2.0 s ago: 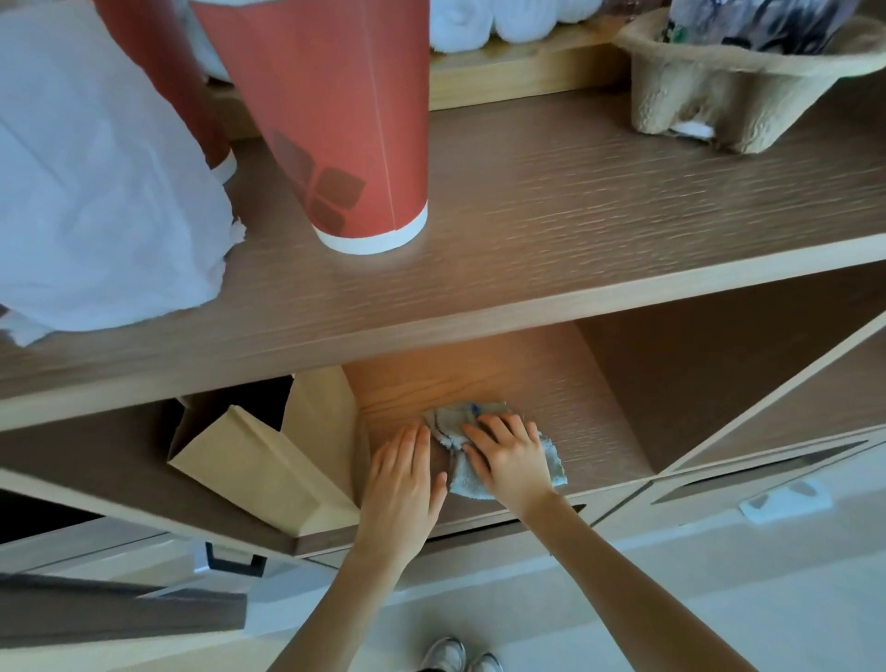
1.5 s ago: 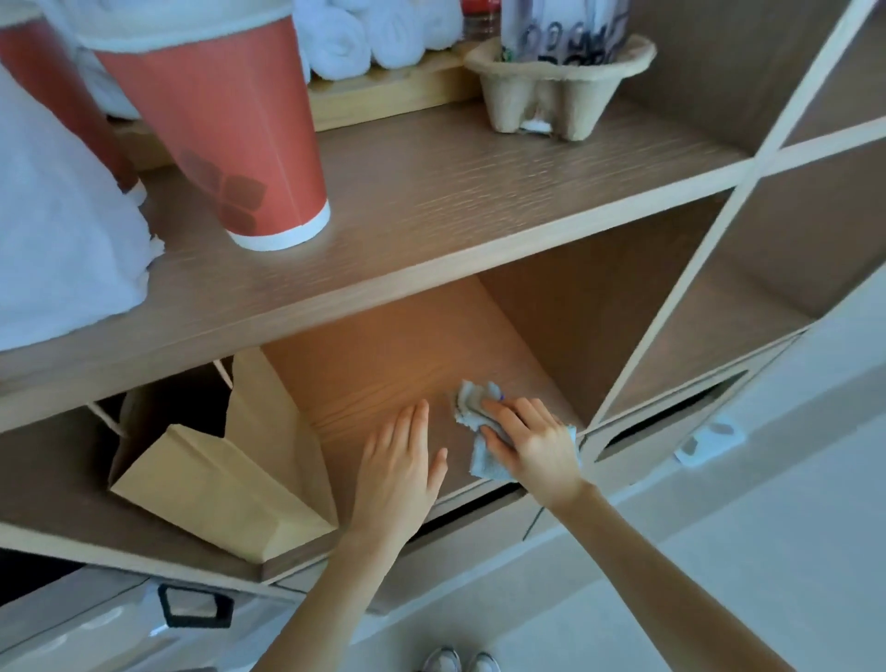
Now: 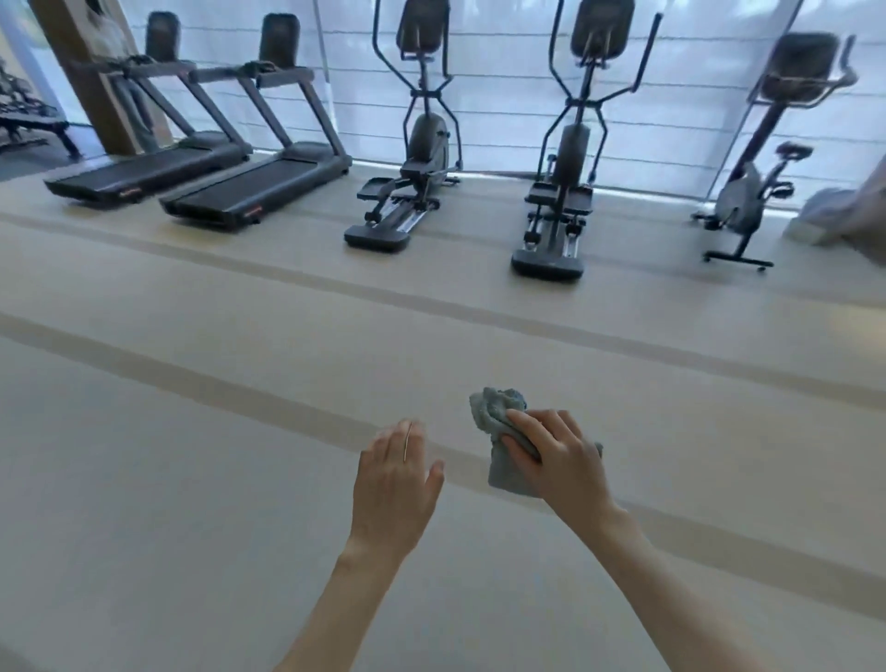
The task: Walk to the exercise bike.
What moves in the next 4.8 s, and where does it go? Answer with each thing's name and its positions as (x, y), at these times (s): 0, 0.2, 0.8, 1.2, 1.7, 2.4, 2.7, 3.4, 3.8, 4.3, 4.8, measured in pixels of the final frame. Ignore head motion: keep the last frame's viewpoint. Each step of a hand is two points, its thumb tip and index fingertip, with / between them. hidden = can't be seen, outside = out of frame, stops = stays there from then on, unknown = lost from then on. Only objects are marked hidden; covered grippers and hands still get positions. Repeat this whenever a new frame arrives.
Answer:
light blue-gray rag: (509, 441) (595, 426) (785, 353) (789, 304) (776, 222) (769, 172) (753, 164) (748, 133) (743, 122) (729, 117) (725, 108)
left hand: (434, 477)/(414, 436) (520, 451)/(504, 411) (723, 364)/(711, 333) (733, 307)/(726, 282) (724, 226)/(721, 207) (734, 178)/(730, 165) (720, 168)/(716, 156) (724, 137)/(721, 128) (720, 126)/(716, 118) (711, 119)/(706, 113) (709, 108)/(706, 102)
right hand: (511, 433)/(515, 416) (594, 420)/(603, 403) (785, 350)/(795, 334) (790, 302)/(801, 289) (777, 221)/(785, 210) (769, 172)/(775, 164) (752, 164)/(757, 156) (747, 134)/(751, 128) (743, 122)/(746, 117) (729, 117)/(733, 112) (726, 108)/(729, 104)

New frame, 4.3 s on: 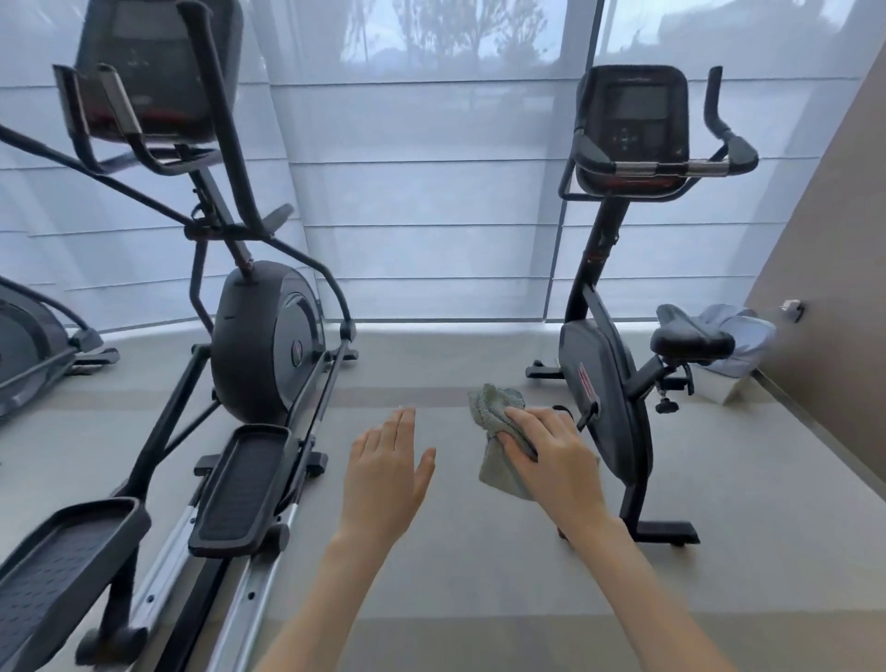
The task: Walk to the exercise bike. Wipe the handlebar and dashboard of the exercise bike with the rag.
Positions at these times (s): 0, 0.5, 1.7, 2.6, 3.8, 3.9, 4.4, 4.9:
light blue-gray rag: (504, 441) (506, 295) (497, 179) (546, 149) (582, 70) (588, 79) (592, 79) (596, 78)
left hand: (429, 453)/(406, 414) (458, 299)/(446, 277) (475, 185)/(471, 173) (536, 144)/(540, 140) (570, 110)/(583, 99) (572, 110)/(585, 99) stops
right hand: (506, 440)/(514, 415) (508, 295)/(514, 281) (498, 179)/(500, 172) (548, 148)/(553, 144) (581, 67)/(585, 60) (589, 72)/(595, 64) (591, 76)/(599, 64) (595, 77)/(603, 63)

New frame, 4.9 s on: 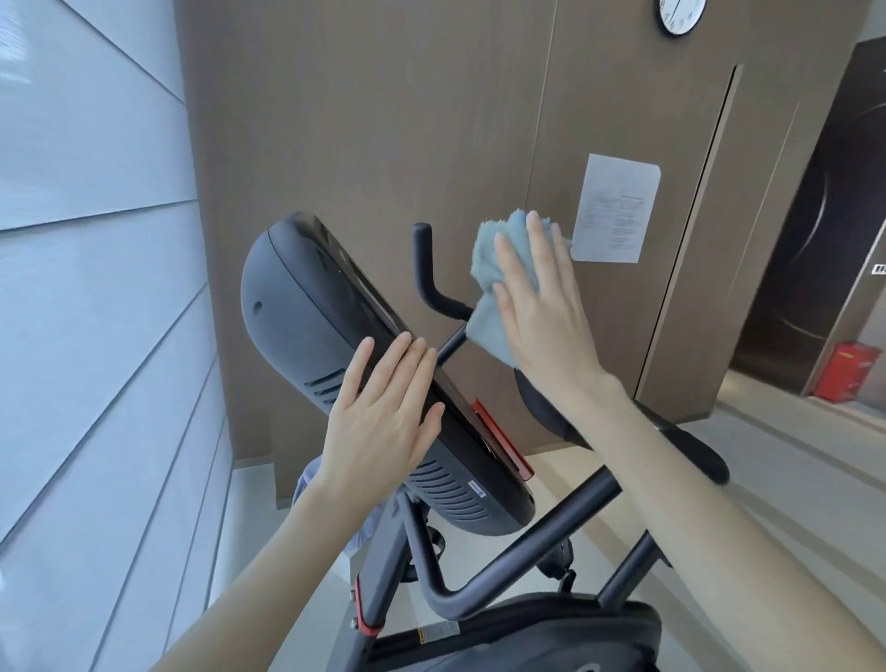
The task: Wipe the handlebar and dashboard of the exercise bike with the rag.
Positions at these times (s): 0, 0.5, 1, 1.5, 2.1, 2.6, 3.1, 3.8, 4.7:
light blue-gray rag: (505, 284) (516, 293) (513, 284) (526, 379) (510, 301) (524, 397) (515, 348) (509, 286) (525, 273)
left hand: (430, 391)/(417, 345) (431, 390)/(416, 348) (430, 391)/(417, 350) (429, 393)/(416, 353) (428, 391)/(416, 352) (430, 398)/(415, 364) (435, 402)/(421, 371) (428, 408)/(431, 378) (434, 415)/(433, 384)
right hand: (502, 280)/(505, 238) (503, 315)/(522, 256) (492, 296)/(505, 278) (496, 408)/(509, 393) (496, 308)/(504, 296) (495, 414)/(516, 401) (495, 365)/(510, 350) (500, 287)/(508, 264) (527, 290)/(533, 246)

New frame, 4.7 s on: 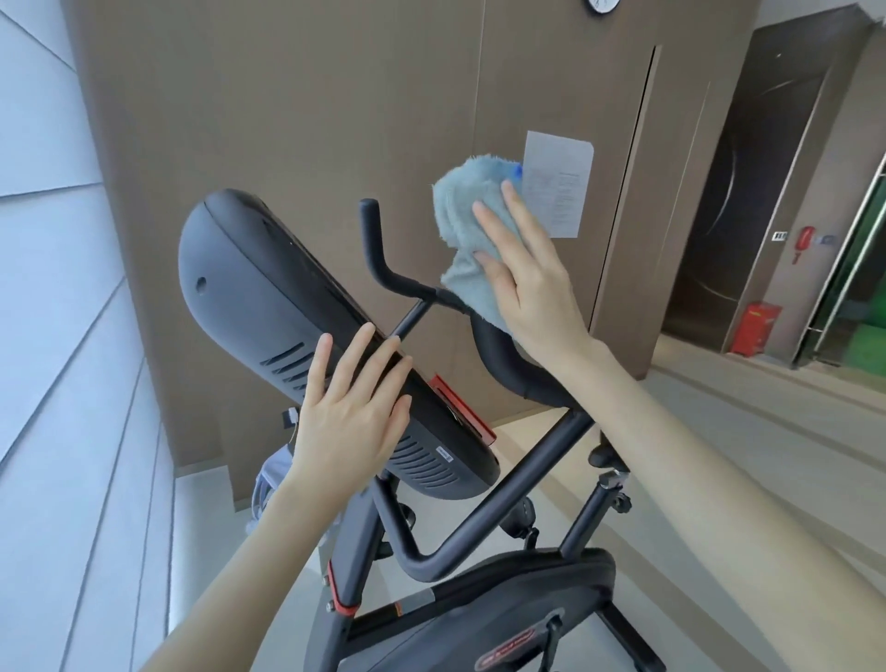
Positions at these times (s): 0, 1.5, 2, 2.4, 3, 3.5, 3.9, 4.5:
light blue-gray rag: (479, 236) (519, 350) (485, 272) (521, 365) (488, 271) (549, 384) (495, 356) (540, 387)
left hand: (399, 383)/(395, 354) (412, 398)/(390, 358) (409, 400)/(396, 354) (420, 398)/(400, 353) (417, 397)/(398, 351) (414, 395)/(398, 353) stops
right hand: (482, 252)/(485, 209) (525, 370)/(505, 315) (488, 258)/(498, 198) (526, 380)/(515, 315) (487, 270)/(503, 206) (559, 396)/(540, 346) (483, 383)/(508, 311) (553, 415)/(552, 356)

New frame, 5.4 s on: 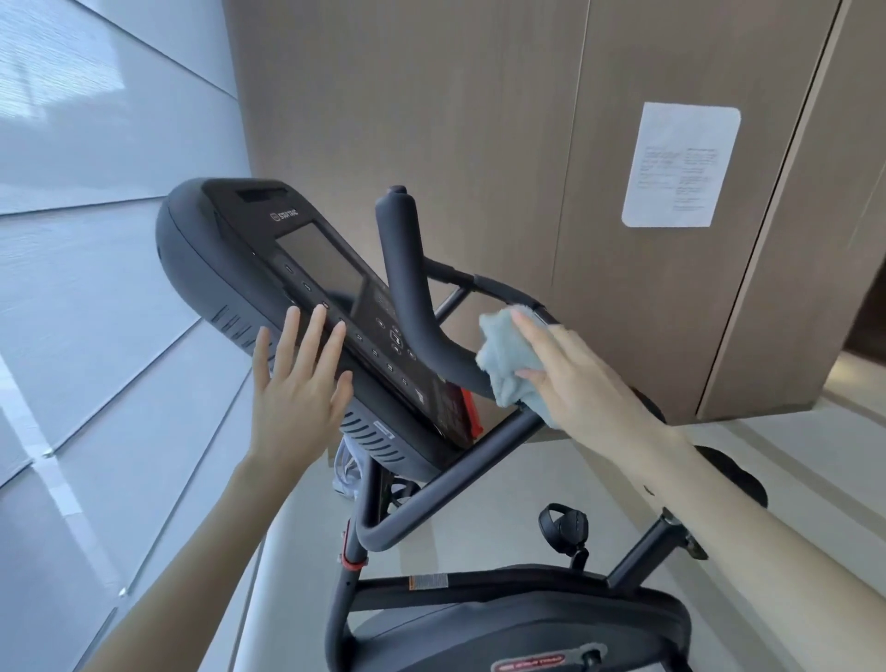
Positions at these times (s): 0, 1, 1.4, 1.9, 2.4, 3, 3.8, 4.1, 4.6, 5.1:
light blue-gray rag: (512, 358) (497, 384) (522, 339) (542, 402) (504, 391) (604, 414) (600, 425) (678, 400) (613, 412) (680, 383)
left hand: (338, 364)/(328, 323) (448, 380)/(432, 331) (446, 383)/(434, 338) (443, 386)/(437, 339) (458, 393)/(445, 340) (479, 409)/(465, 366) (566, 425)/(543, 379) (571, 431)/(545, 391) (594, 445)/(558, 396) (605, 450)/(573, 407)
right hand: (518, 369)/(515, 310) (501, 393)/(477, 333) (521, 331)/(490, 286) (561, 401)/(520, 365) (505, 416)/(496, 339) (611, 414)/(568, 373) (627, 443)/(602, 403) (685, 410)/(659, 374) (627, 415)/(588, 382) (681, 382)/(656, 355)

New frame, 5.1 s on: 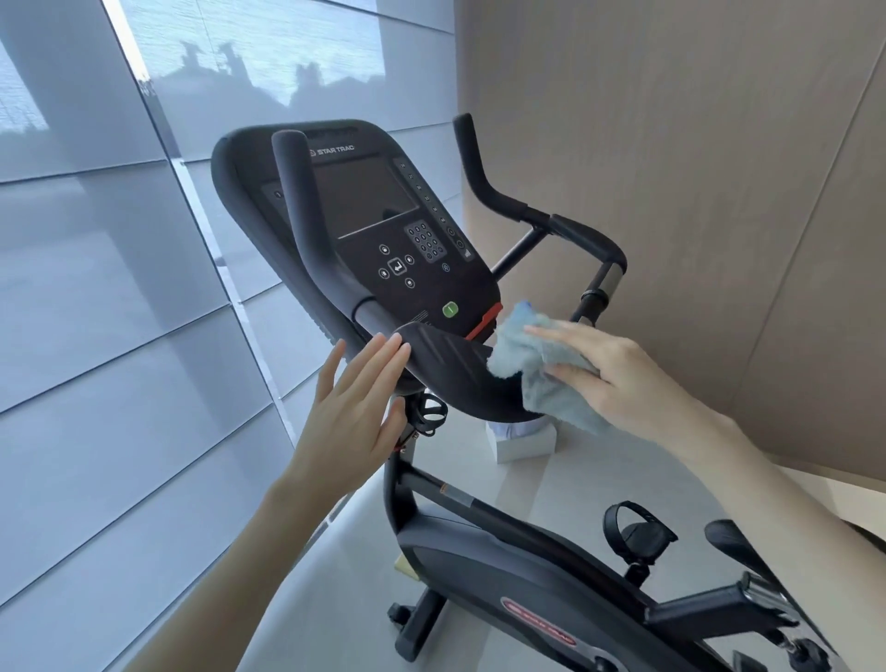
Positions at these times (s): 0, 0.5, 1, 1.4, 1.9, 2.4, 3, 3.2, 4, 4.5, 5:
light blue-gray rag: (543, 363) (436, 345) (529, 376) (413, 352) (507, 398) (454, 345) (523, 395) (491, 360) (510, 399) (544, 363) (571, 341)
left hand: (393, 392)/(401, 348) (361, 365)/(364, 311) (373, 371)/(386, 327) (352, 364)/(347, 311) (391, 388)/(405, 338) (379, 383)/(387, 326) (390, 389)/(403, 336) (373, 386)/(381, 330) (414, 406)/(423, 359) (492, 406)/(484, 354) (506, 406)/(491, 364)
right hand: (542, 362)/(520, 321) (430, 338)/(414, 305) (528, 366)/(504, 332) (399, 375)/(388, 321) (531, 430)/(495, 380) (447, 341)/(426, 316) (531, 412)/(520, 369) (488, 353)/(483, 316) (537, 421)/(506, 382) (538, 378)/(525, 341) (574, 337)/(565, 319)

